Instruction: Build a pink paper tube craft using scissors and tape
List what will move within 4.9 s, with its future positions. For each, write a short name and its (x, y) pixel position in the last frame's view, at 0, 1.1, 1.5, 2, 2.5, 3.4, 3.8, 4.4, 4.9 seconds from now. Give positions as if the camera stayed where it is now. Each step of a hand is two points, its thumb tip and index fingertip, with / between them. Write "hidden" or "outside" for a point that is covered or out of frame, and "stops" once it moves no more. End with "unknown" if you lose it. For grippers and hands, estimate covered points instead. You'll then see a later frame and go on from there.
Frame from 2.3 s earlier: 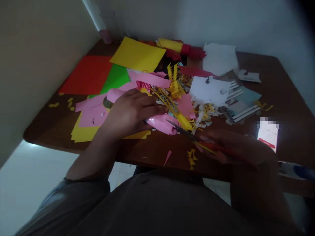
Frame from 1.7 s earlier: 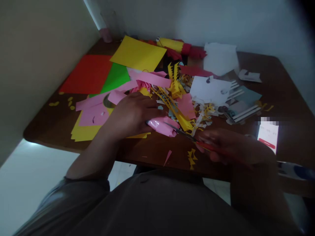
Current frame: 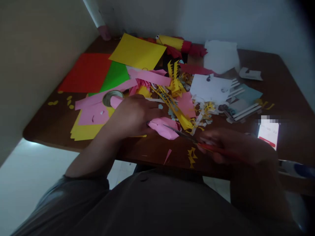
pink paper tube: (154, 123) (147, 103) (157, 126) (162, 133) (166, 145) (163, 160) (161, 159) (161, 156) (160, 155)
scissors with red and yellow handles: (190, 138) (202, 112) (201, 104) (197, 108) stops
left hand: (157, 120)/(163, 117) (164, 119)/(153, 96) (174, 122)/(165, 119) (178, 128)/(178, 118) (183, 147)/(185, 117) (183, 135)/(187, 139) (185, 135)/(179, 135) (188, 133)/(185, 134) (190, 130)/(186, 127)
right hand: (203, 159)/(208, 158) (204, 131)/(207, 131) (202, 114)/(206, 117) (203, 108)/(204, 110) (195, 129)/(190, 120) (188, 149)/(188, 146) (185, 149)/(185, 145) (182, 142)/(186, 137) (180, 137)/(183, 135)

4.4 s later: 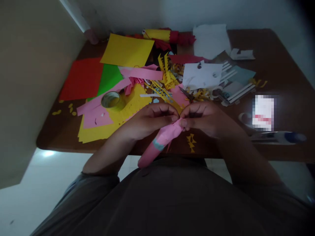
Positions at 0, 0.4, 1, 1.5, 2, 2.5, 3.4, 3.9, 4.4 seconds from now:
pink paper tube: (160, 143) (159, 142) (160, 143) (160, 142) (162, 141) (159, 141) (159, 143) (159, 140) (180, 91)
left hand: (181, 119)/(179, 121) (182, 116)/(180, 115) (177, 138)/(183, 101) (174, 119)/(180, 116) (173, 137)/(180, 107) (179, 145)/(180, 107) (179, 146)/(183, 107) (176, 135)/(179, 103) (147, 100)/(147, 98)
right hand: (176, 127)/(180, 124) (174, 123)/(178, 122) (177, 121)/(179, 121) (181, 124)/(183, 123) (182, 118)/(185, 119) (177, 123)/(179, 123) (175, 132)/(178, 126) (177, 121)/(181, 119) (214, 74)/(219, 83)

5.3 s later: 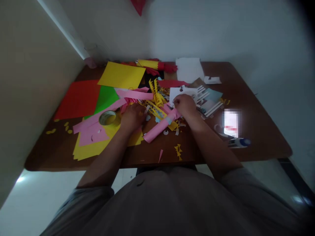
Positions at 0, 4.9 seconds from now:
white paper with round holes: (183, 94) (186, 78)
right hand: (176, 102)/(174, 98) (200, 91)/(197, 90)

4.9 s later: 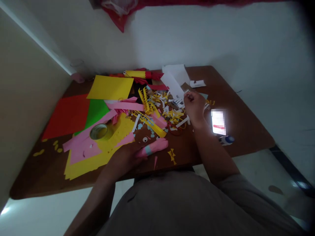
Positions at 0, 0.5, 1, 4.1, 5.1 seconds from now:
white paper with round holes: (172, 85) (169, 87) (146, 141) (124, 87) (124, 87)
right hand: (186, 96)/(184, 95) (180, 102)/(178, 104) (165, 144)/(166, 146) (182, 122)/(176, 119) (161, 131)/(160, 122)

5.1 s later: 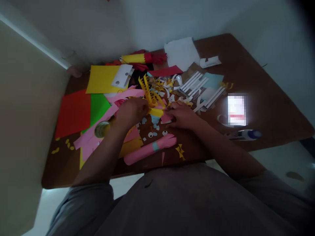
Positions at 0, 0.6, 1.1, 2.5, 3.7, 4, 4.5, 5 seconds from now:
folded yellow paper with zigzag fringe: hidden (143, 92) (137, 84) (164, 100) (164, 100) (164, 100) (172, 126) (150, 124)
bunch of yellow and white paper scraps: (163, 90) (163, 90) (163, 90) (160, 86) (153, 82) (157, 89) stops
right hand: (167, 125)/(166, 114) (168, 117)/(169, 119) (147, 100)/(148, 101) (169, 87)/(169, 87) (165, 87)/(161, 82) (171, 96)/(167, 95) (155, 103)/(159, 102) (159, 145)/(155, 136)

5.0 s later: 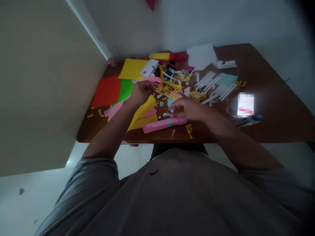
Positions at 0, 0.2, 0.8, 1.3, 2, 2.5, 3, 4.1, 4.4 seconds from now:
pink paper tube: (165, 124) (162, 126) (160, 127) (157, 124) (154, 112) stops
folded yellow paper with zigzag fringe: (170, 94) (176, 98) (176, 98) (177, 106) stops
left hand: (157, 90)/(156, 88) (153, 91)/(149, 90) (147, 94)/(144, 95) (144, 89)/(143, 91) (146, 82)/(148, 81) (165, 79)/(166, 76) (160, 78)/(163, 78) (165, 85)/(166, 86) (171, 87)/(172, 86)
right hand: (172, 116)/(170, 110) (173, 127)/(171, 123) (171, 128)/(168, 125) (166, 117)/(166, 115) (176, 105)/(179, 107) (177, 87)/(176, 88) (179, 97)/(181, 98) (193, 101)/(191, 100) (195, 106)/(194, 105)

